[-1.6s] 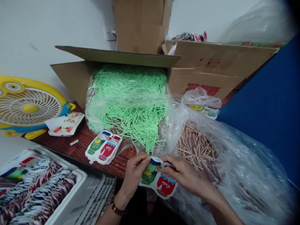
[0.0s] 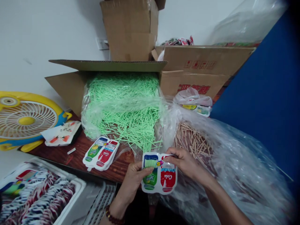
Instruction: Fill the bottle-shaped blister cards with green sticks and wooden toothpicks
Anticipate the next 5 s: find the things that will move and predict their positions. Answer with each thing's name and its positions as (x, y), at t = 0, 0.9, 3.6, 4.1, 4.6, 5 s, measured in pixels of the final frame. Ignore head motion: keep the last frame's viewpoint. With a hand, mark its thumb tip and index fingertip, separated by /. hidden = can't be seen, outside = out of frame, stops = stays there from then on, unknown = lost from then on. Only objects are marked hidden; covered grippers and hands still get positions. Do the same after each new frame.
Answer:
bottle-shaped green and red blister card: (159, 173) (156, 184) (157, 191) (157, 191) (157, 192) (160, 196)
bunch of wooden toothpicks: hidden hidden hidden (199, 142) (203, 149) (203, 154)
left hand: (155, 168)/(157, 166) (160, 176)/(158, 173) (161, 181)/(157, 185) (162, 181)/(158, 185) (162, 181)/(159, 185) (164, 183)/(161, 187)
right hand: (165, 159)/(167, 163) (160, 170)/(162, 174) (197, 142)/(193, 144) (196, 139)/(192, 139) (201, 152)/(198, 149) (199, 155)/(197, 153)

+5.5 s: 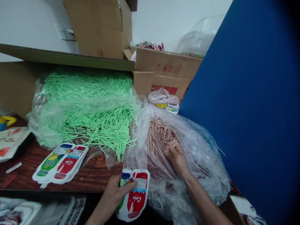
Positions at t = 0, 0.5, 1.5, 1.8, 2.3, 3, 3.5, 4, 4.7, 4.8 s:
bottle-shaped green and red blister card: (133, 194) (142, 191) (139, 185) (142, 186) (139, 181) (140, 172) (136, 171) (158, 162) (206, 158) (205, 155)
bunch of wooden toothpicks: (172, 146) (158, 153) (157, 158) (158, 159) (151, 161) (146, 164) (142, 163) (169, 157) (216, 154) (215, 154)
left hand: (138, 182)/(136, 187) (144, 181)/(143, 186) (143, 176)/(144, 176) (143, 178)/(143, 182) (144, 174)/(145, 174) (139, 168)/(138, 163) (140, 166)/(140, 163) (145, 166)/(145, 164) (134, 165)/(136, 159) (131, 165)/(133, 160)
right hand: (169, 145)/(168, 145) (158, 150)/(157, 149) (153, 158)/(152, 158) (157, 155)/(155, 156) (150, 161)/(148, 153) (144, 170)/(142, 162) (143, 169)/(144, 168) (169, 160)/(166, 156) (213, 153)/(219, 149) (196, 148)/(196, 144)

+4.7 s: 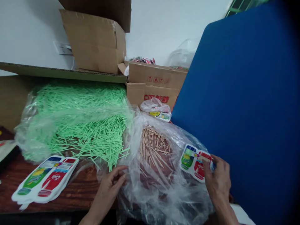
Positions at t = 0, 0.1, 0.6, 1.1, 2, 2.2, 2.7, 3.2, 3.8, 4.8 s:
bottle-shaped green and red blister card: (196, 164) (194, 161) (173, 160) stops
bottle-shaped green and red blister card: (47, 179) (47, 179) (47, 179) (47, 179) (42, 178) (34, 179) (87, 204) (100, 216) (98, 217) (98, 219)
bunch of green sticks: hidden hidden hidden hidden (113, 139) (117, 136) (116, 146) (116, 152) (119, 153) (111, 154)
left hand: (126, 175)/(128, 169) (122, 176)/(125, 171) (83, 170)/(87, 166) (31, 182)/(29, 179) (39, 168)/(34, 171) (31, 170)/(30, 169) (79, 191)/(87, 189) (92, 202)/(96, 209) (90, 197)/(89, 208) (91, 197)/(85, 213)
right hand: (202, 159)/(207, 155) (185, 155)/(185, 151) (120, 149)/(118, 153) (113, 157)/(107, 159) (112, 139)/(111, 142) (114, 138)/(113, 141) (111, 146)/(111, 148) (113, 152)/(112, 154) (115, 151)/(115, 152) (109, 148)/(111, 150)

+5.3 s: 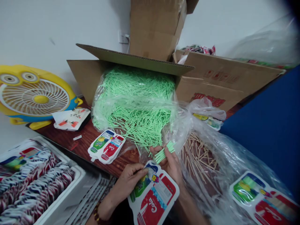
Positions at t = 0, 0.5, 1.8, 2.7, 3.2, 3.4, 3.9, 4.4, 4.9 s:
bottle-shaped green and red blister card: (154, 194) (155, 185) (148, 159) (153, 161) (159, 165) (163, 169) (166, 174) (170, 176) (171, 189)
bunch of green sticks: (164, 153) (160, 152) (143, 151) (149, 152) (155, 156) (156, 158) (160, 162) (163, 165) (164, 171)
left hand: (149, 169)/(146, 181) (151, 163)/(151, 166) (141, 146)/(145, 152) (151, 155)/(152, 153) (158, 162)/(159, 155) (160, 164)/(161, 159) (163, 166)/(163, 164) (168, 173)/(167, 169) (177, 180)/(172, 167)
right hand: (166, 149)/(159, 146) (159, 152)/(156, 148) (155, 150)/(147, 144) (159, 151)/(156, 142) (164, 157)/(163, 159) (168, 158)/(166, 160) (172, 162)/(173, 166) (178, 165)/(177, 168) (178, 172)/(178, 175)

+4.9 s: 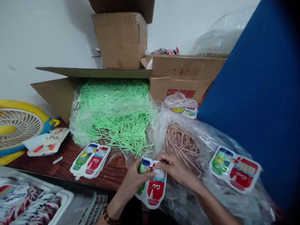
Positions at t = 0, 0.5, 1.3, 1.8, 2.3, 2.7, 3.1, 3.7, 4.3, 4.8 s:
bottle-shaped green and red blister card: (151, 182) (158, 188) (153, 188) (150, 184) (150, 183) (150, 184) (148, 186) (151, 189) (151, 189) (153, 191)
bunch of wooden toothpicks: hidden hidden hidden hidden hidden hidden (180, 137) (181, 143) (175, 152) (176, 153)
left hand: (155, 173)/(152, 163) (160, 179)/(159, 181) (157, 178)/(154, 185) (153, 175)/(150, 181) (153, 174)/(150, 180) (152, 175)/(150, 180) (152, 176)/(149, 181) (155, 178)/(153, 182) (156, 178)/(154, 182) (157, 179)/(156, 184)
right hand: (155, 165)/(157, 168) (159, 172)/(166, 178) (186, 133)/(183, 132) (187, 132)/(183, 131) unknown

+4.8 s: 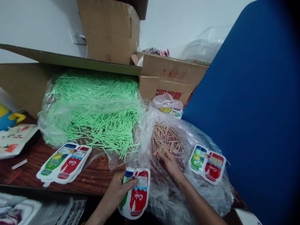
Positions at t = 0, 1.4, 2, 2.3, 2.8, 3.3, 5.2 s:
bottle-shaped green and red blister card: (135, 193) (143, 196) (144, 191) (144, 184) (142, 175) (142, 174) (208, 167)
bunch of wooden toothpicks: (160, 152) (161, 158) (160, 160) (156, 157) (148, 167) (149, 165) hidden
left hand: (139, 180)/(139, 184) (146, 183)/(146, 186) (147, 179)/(149, 174) (148, 174)/(149, 173) (145, 167)/(146, 166) (145, 169)/(144, 164) (126, 164)/(129, 162)
right hand: (160, 152)/(157, 153) (160, 155)/(158, 153) (156, 161)/(154, 158) (157, 158)/(154, 148) (148, 172)/(146, 160) (147, 170)/(147, 164) (214, 159)/(219, 154)

